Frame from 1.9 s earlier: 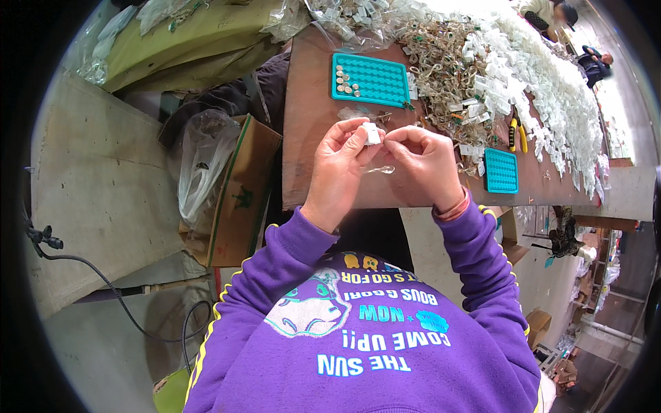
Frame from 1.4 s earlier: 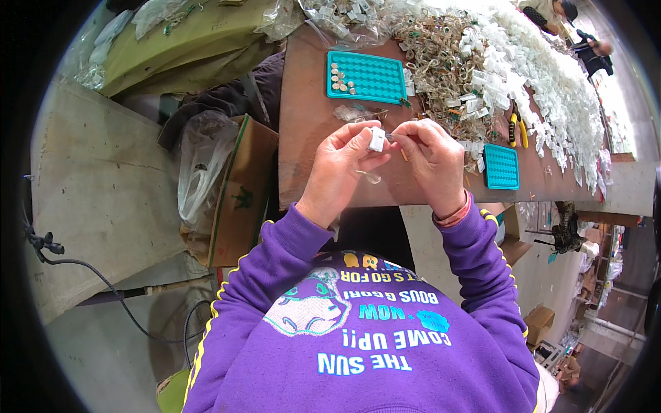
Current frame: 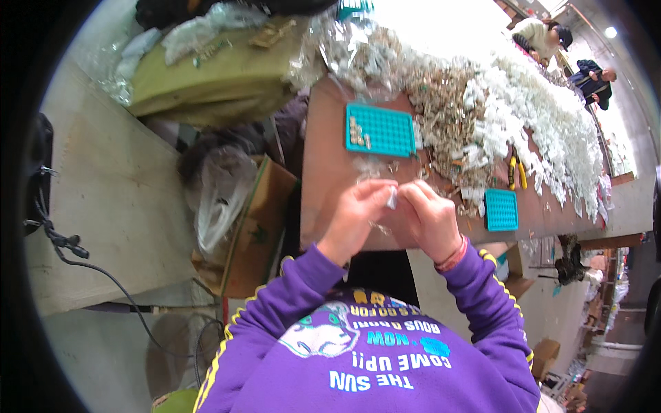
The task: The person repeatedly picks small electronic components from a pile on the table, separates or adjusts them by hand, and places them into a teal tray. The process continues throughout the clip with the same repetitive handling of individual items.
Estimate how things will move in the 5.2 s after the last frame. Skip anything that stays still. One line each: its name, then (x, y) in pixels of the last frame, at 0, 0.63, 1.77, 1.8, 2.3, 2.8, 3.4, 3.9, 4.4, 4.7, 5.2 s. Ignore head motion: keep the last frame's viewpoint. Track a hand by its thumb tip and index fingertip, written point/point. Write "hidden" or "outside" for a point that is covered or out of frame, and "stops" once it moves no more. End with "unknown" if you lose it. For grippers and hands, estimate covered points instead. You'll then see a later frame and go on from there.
white plastic battery case with wire: (391, 197) (422, 180) hidden hidden hidden hidden hidden hidden hidden hidden hidden
white hinged plastic battery case: hidden hidden (409, 129) (406, 129) (398, 133) (389, 177) (370, 188) (380, 195) (371, 199) (366, 207) (351, 197)
coiled wire light string: hidden hidden (418, 178) (418, 178) (429, 180) (425, 199) (418, 230) (427, 240) (430, 226) (417, 224) (394, 220)
left hand: (385, 190)/(394, 184) (417, 185)/(422, 175) (403, 113)/(413, 108) (399, 115)/(410, 108) (390, 137)/(398, 131) (418, 181)/(419, 176) (402, 186)/(410, 179) (411, 202)/(420, 195) (402, 202)/(406, 195) (393, 201)/(395, 196) (377, 196)/(376, 189)
right hand: (394, 208)/(401, 194) (434, 207)/(436, 199) (433, 178)/(434, 172) (427, 170)/(429, 164) (435, 156)/(434, 151) (424, 194)/(429, 183) (424, 217)/(422, 216) (420, 217)/(412, 216) (417, 217)/(427, 205) (407, 213)/(413, 206) (388, 204)/(390, 194)

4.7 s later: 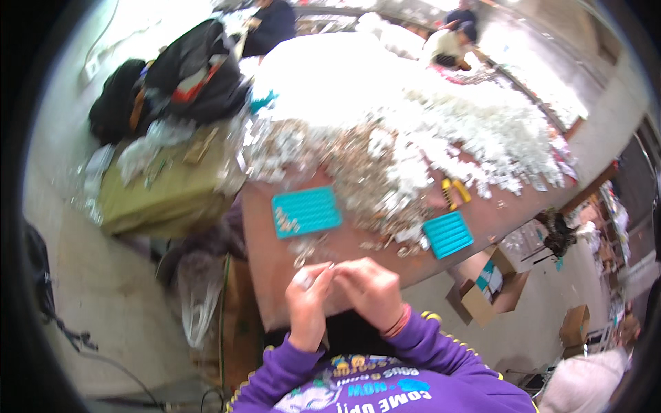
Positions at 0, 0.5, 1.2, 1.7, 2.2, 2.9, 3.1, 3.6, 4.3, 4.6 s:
white hinged plastic battery case: (307, 282) (295, 276) (278, 268) (309, 262) (315, 260) (320, 265) (319, 266) (313, 261) (294, 254) (291, 254)
coiled wire light string: (352, 283) (334, 286) (312, 289) (347, 293) (347, 299) (343, 292) (346, 294) (330, 294) hidden hidden
left hand: (327, 270)/(330, 265) (316, 269)/(314, 263) (290, 276)/(285, 265) (319, 273)/(306, 267) (320, 275)/(313, 273) (320, 266)/(313, 265) (320, 267)/(313, 267) (306, 263)/(305, 262) (284, 257)/(289, 253) (281, 257)/(287, 252)
right hand: (340, 277)/(342, 269) (326, 273)/(325, 265) (299, 276)/(294, 275) (324, 275)/(324, 274) (328, 274)/(329, 275) (333, 264)/(334, 269) (336, 279)/(337, 274) (322, 278)/(326, 278) (301, 216)/(301, 212) (304, 210)/(306, 205)

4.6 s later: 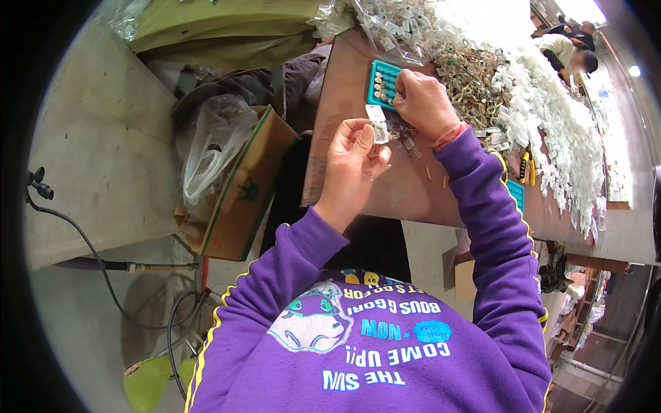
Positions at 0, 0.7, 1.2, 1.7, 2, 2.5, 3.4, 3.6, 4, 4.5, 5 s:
white hinged plastic battery case: (378, 127) (377, 126) (378, 125) (379, 124) (382, 125) (383, 126) (388, 120) (390, 128) (383, 119) (383, 127) (390, 132)
silver button battery: hidden hidden hidden (402, 90) (403, 92) (405, 96) (390, 130) (391, 135) hidden hidden hidden
left hand: (365, 124)/(372, 123) (362, 123)/(369, 122) (363, 124)/(369, 121) (364, 124)/(372, 121) (368, 126)/(374, 121) (368, 126)/(376, 121) (376, 131)/(380, 126) (374, 131)/(381, 127) (370, 126)/(375, 125) (369, 125)/(374, 122) (380, 134)/(381, 133)
right hand: (398, 92)/(402, 88) (400, 100)/(400, 95) (396, 103)/(397, 99) (414, 99)/(412, 95) (405, 88)/(402, 82) (409, 94)/(407, 91) (400, 139)/(398, 131) (406, 137)/(398, 124) (398, 142)/(389, 122) (382, 71)/(383, 67) (402, 139)/(402, 131)

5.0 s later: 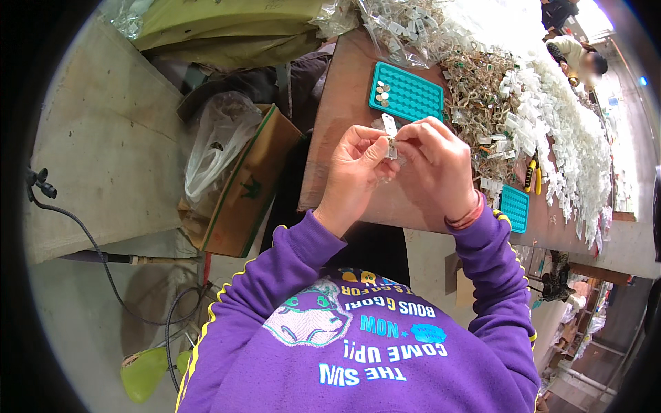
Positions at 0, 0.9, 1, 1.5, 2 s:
white hinged plastic battery case: (390, 137) (416, 168) (412, 163) (420, 181) (390, 145)
coiled wire light string: hidden hidden hidden (409, 212) (391, 178)
left hand: (380, 139)/(381, 137) (402, 152)/(416, 150) (399, 149)/(417, 149) (405, 171)/(422, 170) (379, 142)/(382, 132)
right hand: (402, 145)/(402, 137) (417, 163)/(423, 147) (411, 177)/(418, 151) (419, 189)/(426, 168) (428, 167)/(427, 161)

